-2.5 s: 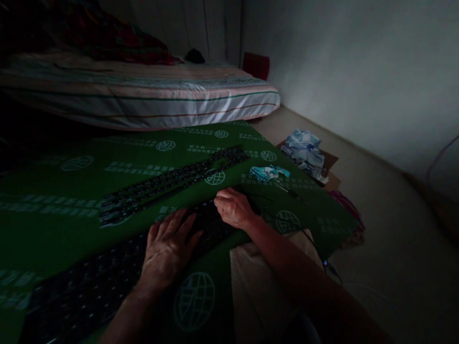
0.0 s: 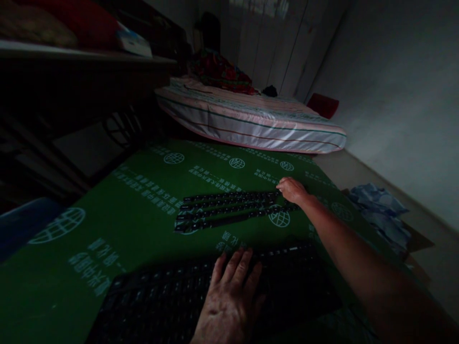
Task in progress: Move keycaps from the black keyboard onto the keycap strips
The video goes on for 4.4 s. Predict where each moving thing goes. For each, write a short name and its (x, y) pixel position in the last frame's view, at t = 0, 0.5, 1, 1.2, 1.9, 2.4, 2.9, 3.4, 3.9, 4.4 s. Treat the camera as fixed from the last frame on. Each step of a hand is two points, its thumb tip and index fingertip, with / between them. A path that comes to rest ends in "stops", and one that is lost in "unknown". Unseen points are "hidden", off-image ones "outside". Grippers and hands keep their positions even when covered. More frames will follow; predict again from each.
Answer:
small black keycap: hidden hidden (275, 183) (275, 182) (280, 261) (280, 265) (280, 264) (279, 265) hidden hidden
left hand: (262, 290)/(262, 265) (263, 290)/(261, 267) (261, 291)/(262, 266) (264, 289)/(263, 265) (264, 291)/(261, 262) (235, 272)/(241, 256) (240, 274)/(245, 258) (243, 274)/(248, 259) stops

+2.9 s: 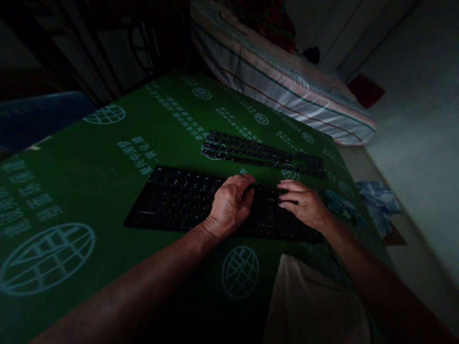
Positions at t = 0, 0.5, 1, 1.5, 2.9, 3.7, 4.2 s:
right hand: (280, 202)/(277, 202) (280, 203)/(275, 203) (279, 210)/(273, 202) (280, 212)/(277, 201) (280, 212)/(281, 202) (310, 195)/(306, 188) (306, 168)/(302, 164)

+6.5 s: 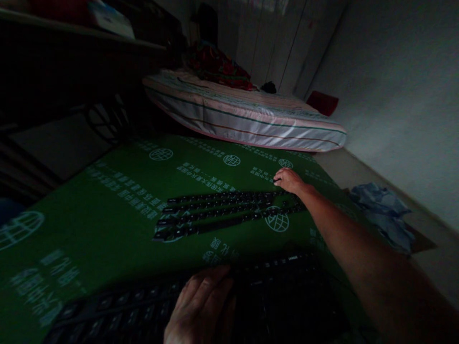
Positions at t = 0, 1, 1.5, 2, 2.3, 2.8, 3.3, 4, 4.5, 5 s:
small black keycap: (275, 182) (287, 274) (285, 275) (285, 275) hidden hidden hidden hidden hidden hidden
left hand: (228, 306)/(235, 282) (236, 298)/(240, 284) (237, 299)/(242, 283) (237, 299)/(242, 285) (238, 300)/(243, 285) (239, 298)/(242, 283) (239, 297)/(241, 281) (242, 295)/(240, 273) (244, 291)/(239, 266) (244, 288)/(240, 267)
right hand: (276, 183)/(272, 181) (289, 278)/(280, 273) (286, 280)/(278, 275) (288, 281)/(277, 275) (288, 290)/(277, 273) (285, 304)/(277, 276) (288, 299)/(285, 279) (286, 293)/(282, 272) (286, 284)/(289, 257) (285, 290)/(286, 265)

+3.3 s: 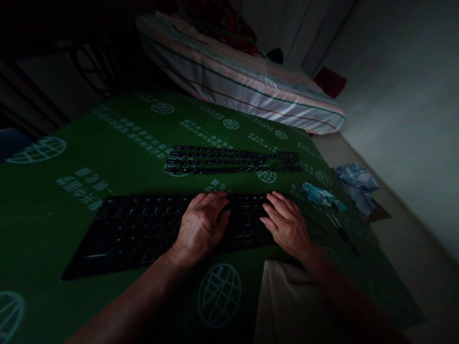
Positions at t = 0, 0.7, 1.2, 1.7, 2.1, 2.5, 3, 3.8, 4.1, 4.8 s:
left hand: (228, 209)/(230, 203) (230, 208)/(229, 200) (231, 205)/(229, 196) (232, 205)/(230, 198) (233, 206)/(231, 198) (233, 206)/(231, 199) (233, 206)/(231, 199) (233, 210)/(229, 199) (232, 214)/(231, 201) (233, 235)/(235, 222)
right hand: (263, 217)/(262, 207) (262, 215)/(261, 205) (263, 210)/(268, 196) (261, 213)/(265, 201) (261, 212)/(264, 202) (262, 211)/(268, 199) (263, 210)/(270, 198) stops

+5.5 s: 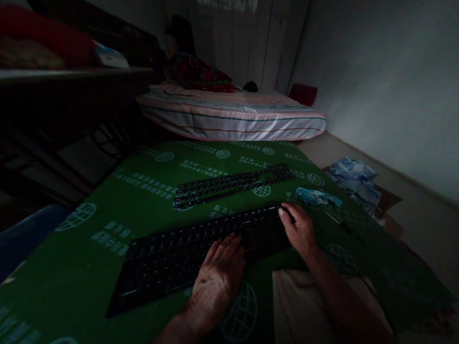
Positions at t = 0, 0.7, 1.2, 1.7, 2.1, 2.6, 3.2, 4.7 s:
left hand: (240, 260)/(246, 250) (244, 264)/(245, 250) (243, 265)/(245, 252) (246, 270)/(246, 256) (249, 273)/(247, 258) (246, 269)/(246, 251) (248, 269)/(246, 250) (241, 270)/(245, 251)

